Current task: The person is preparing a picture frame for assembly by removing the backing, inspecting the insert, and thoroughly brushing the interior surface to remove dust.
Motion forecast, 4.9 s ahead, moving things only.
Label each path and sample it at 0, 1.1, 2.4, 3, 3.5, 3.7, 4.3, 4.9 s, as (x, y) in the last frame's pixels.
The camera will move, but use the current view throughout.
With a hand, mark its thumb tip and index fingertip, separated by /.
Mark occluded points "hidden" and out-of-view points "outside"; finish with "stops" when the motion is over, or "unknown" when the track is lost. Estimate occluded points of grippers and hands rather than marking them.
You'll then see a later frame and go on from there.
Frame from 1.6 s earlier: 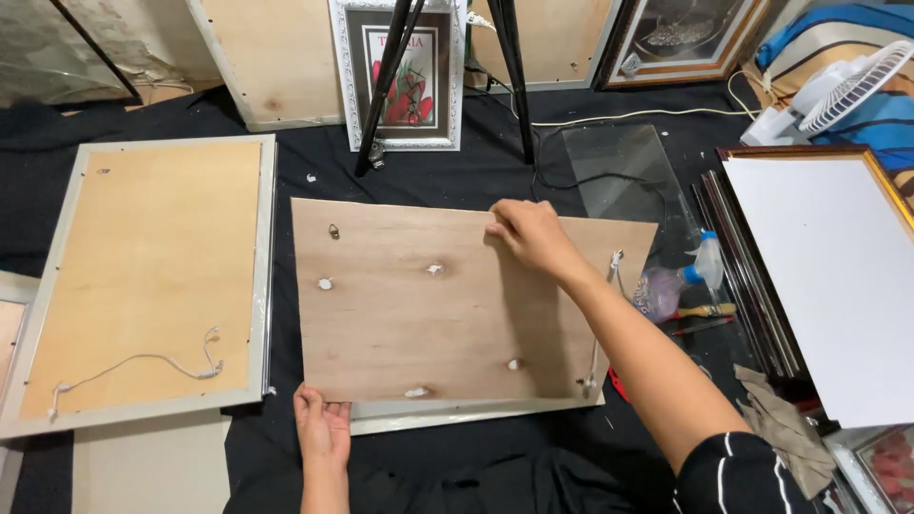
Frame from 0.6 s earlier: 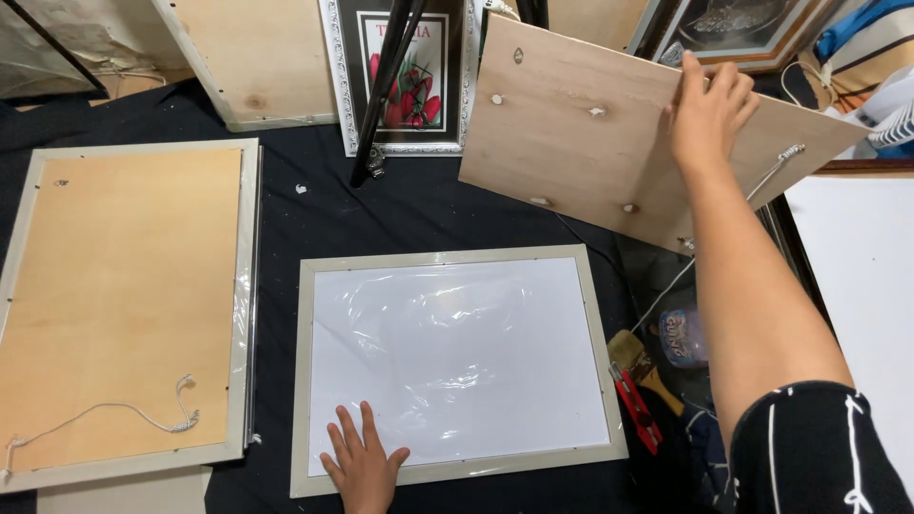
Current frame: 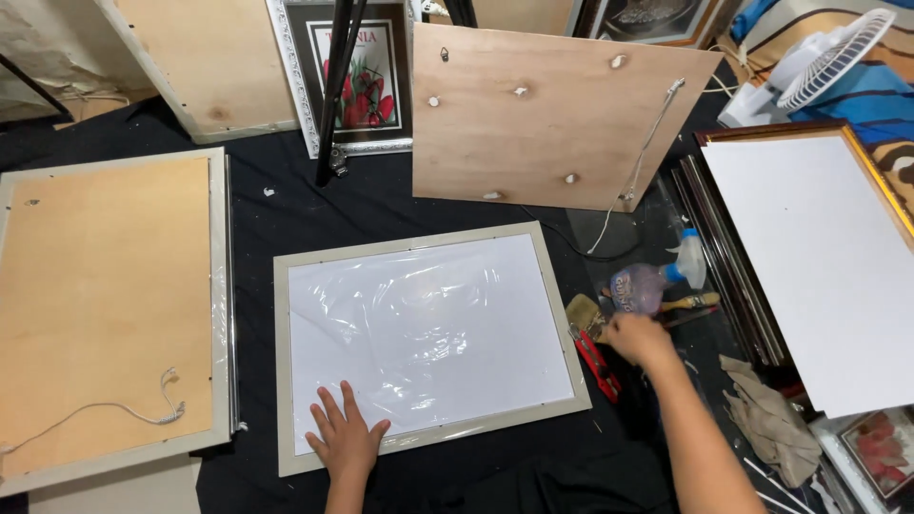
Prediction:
wide paintbrush with red-tipped wooden handle: (598, 327) (614, 344) (609, 347) (516, 423) (488, 448) (459, 483) (319, 450) (309, 398)
left hand: (386, 420)/(341, 384) (347, 439)/(315, 417) (318, 430)/(298, 418) (292, 430)/(277, 428) (293, 434)/(278, 432) (288, 432)/(278, 431) (241, 439)/(273, 435) (295, 432)/(280, 418)
right hand: (608, 327)/(613, 336) (627, 362)/(635, 346) (631, 357)/(636, 354) (511, 426)/(512, 416) (502, 432)/(498, 415) (467, 460)/(465, 449) (329, 457)/(330, 442) (318, 375)/(327, 369)

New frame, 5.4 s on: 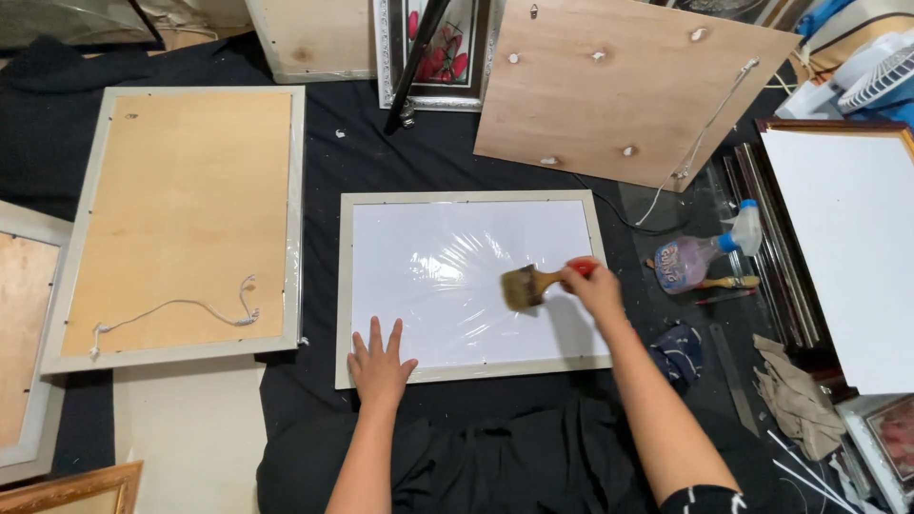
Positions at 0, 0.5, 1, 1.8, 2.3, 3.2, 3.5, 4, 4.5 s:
wide paintbrush with red-tipped wooden handle: (547, 278) (419, 268) (507, 229) (449, 199) (384, 192) (481, 234) (351, 264) (539, 274) (474, 322)
left hand: (414, 362)/(397, 323) (452, 371)/(441, 327) (447, 387)/(439, 333) (454, 388)/(448, 332) (453, 385)/(448, 331) (454, 400)/(453, 343) (451, 406)/(452, 348) (452, 413)/(452, 356) (458, 417)/(452, 360)
right hand: (559, 270)/(566, 266) (434, 259)/(437, 255) (525, 219)/(529, 217) (448, 202)/(450, 197) (394, 182)/(396, 184) (483, 236)/(486, 231) (355, 254)/(360, 254) (555, 267)/(556, 266) (478, 337)/(473, 326)

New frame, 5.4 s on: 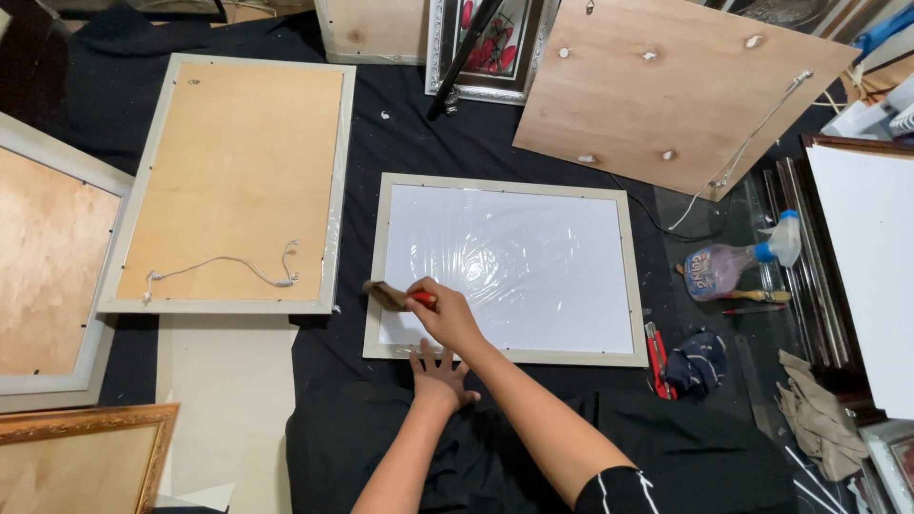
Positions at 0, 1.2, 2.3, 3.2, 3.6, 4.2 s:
wide paintbrush with red-tipped wooden handle: (400, 297) (558, 318) (680, 263) (668, 332) (672, 352) (642, 198)
left hand: (481, 395)/(469, 358) (410, 343)/(396, 329) (469, 354)/(454, 322) (482, 365)/(500, 331) (462, 368)/(502, 332) (469, 369)/(507, 334)
right hand: (405, 304)/(405, 295) (566, 309)/(563, 302) (684, 257)/(691, 252) (674, 312)/(690, 340) (675, 332)/(679, 344) (647, 198)/(648, 194)

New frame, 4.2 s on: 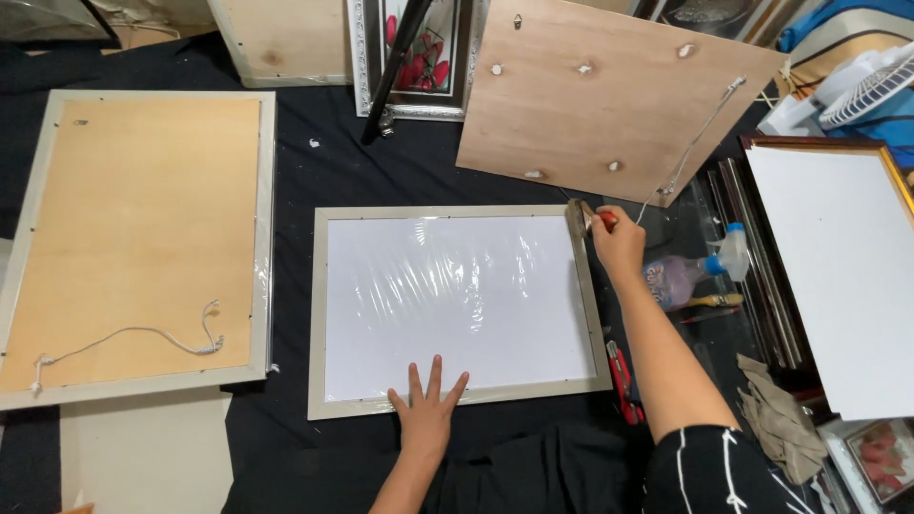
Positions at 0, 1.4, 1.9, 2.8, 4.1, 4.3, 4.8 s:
wide paintbrush with red-tipped wooden handle: (591, 217) (328, 328) (343, 331) (495, 378) (647, 347) (645, 344) (662, 339)
left hand: (428, 416)/(465, 372) (455, 403)/(448, 414) (318, 404)/(336, 419) (346, 395)/(345, 359) (518, 376)/(518, 377) (524, 392)/(529, 382) (500, 423)/(501, 415)
right hand: (597, 217)/(597, 212) (336, 344)/(305, 329) (350, 351)/(343, 338) (508, 368)/(509, 361) (666, 354)/(666, 349) (667, 350)/(666, 346) (680, 349)/(680, 344)

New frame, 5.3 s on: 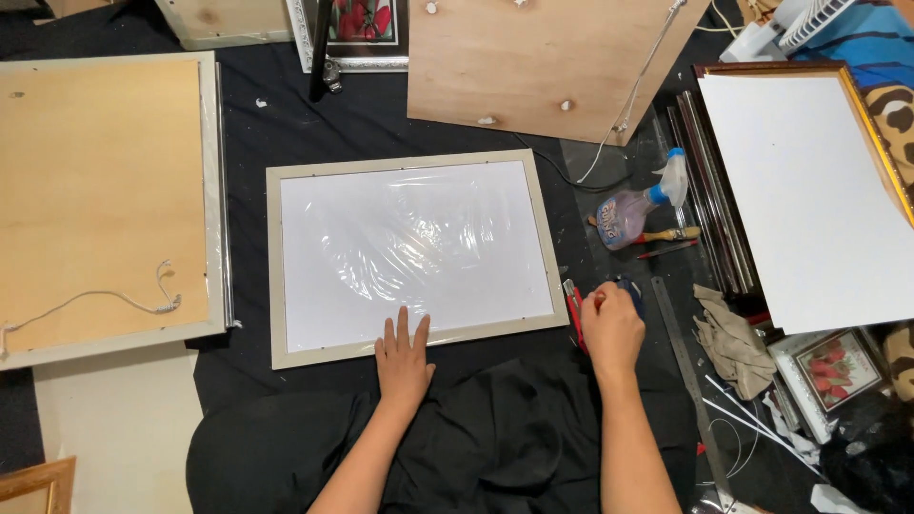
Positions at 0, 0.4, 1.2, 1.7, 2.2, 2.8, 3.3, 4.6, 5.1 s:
wide paintbrush with red-tipped wooden handle: (597, 298) (549, 303) (289, 272) (535, 230) (322, 230) (499, 150) (379, 164) (575, 305) (561, 292)
left hand: (430, 366)/(423, 317) (434, 382)/(420, 329) (397, 331)/(376, 307) (410, 326)/(377, 290) (416, 321)/(385, 286) (416, 322)/(383, 286) (415, 323)/(383, 288) (513, 348)/(501, 307) (502, 368)/(479, 320)
right hand: (595, 298)/(597, 305) (563, 295)/(563, 290) (296, 259)/(299, 255) (549, 219)/(552, 216) (336, 224)/(336, 222) (508, 141)/(508, 141) (392, 152)/(392, 152) (587, 309)/(579, 300) (568, 297)/(564, 287)

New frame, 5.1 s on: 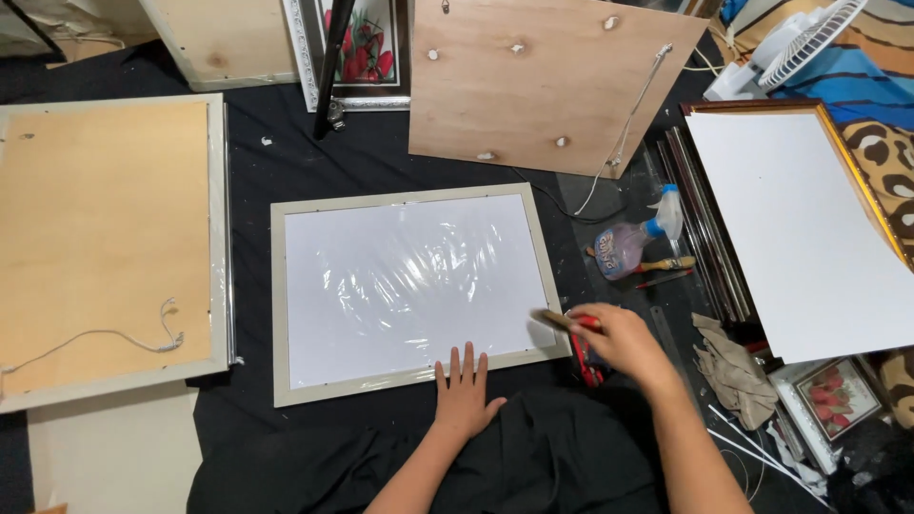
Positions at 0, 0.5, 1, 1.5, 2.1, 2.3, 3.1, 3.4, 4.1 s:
wide paintbrush with red-tipped wooden handle: (566, 323) (433, 374) (310, 281) (276, 244) (302, 398) (301, 385) (549, 314) (600, 319) (551, 218)
left hand: (507, 399)/(484, 351) (344, 353)/(344, 338) (256, 356)/(270, 363) (230, 358)/(274, 359) (208, 372)/(264, 358) (224, 365)/(256, 360) (374, 375)/(361, 344) (436, 409)/(433, 358) (456, 389)/(456, 344)
right hand: (573, 328)/(569, 317) (444, 386)/(441, 370) (313, 284)/(314, 273) (278, 263)/(273, 252) (306, 420)/(298, 408) (309, 384)/(305, 382) (558, 316)/(557, 309) (606, 313)/(606, 315) (570, 212)/(569, 216)

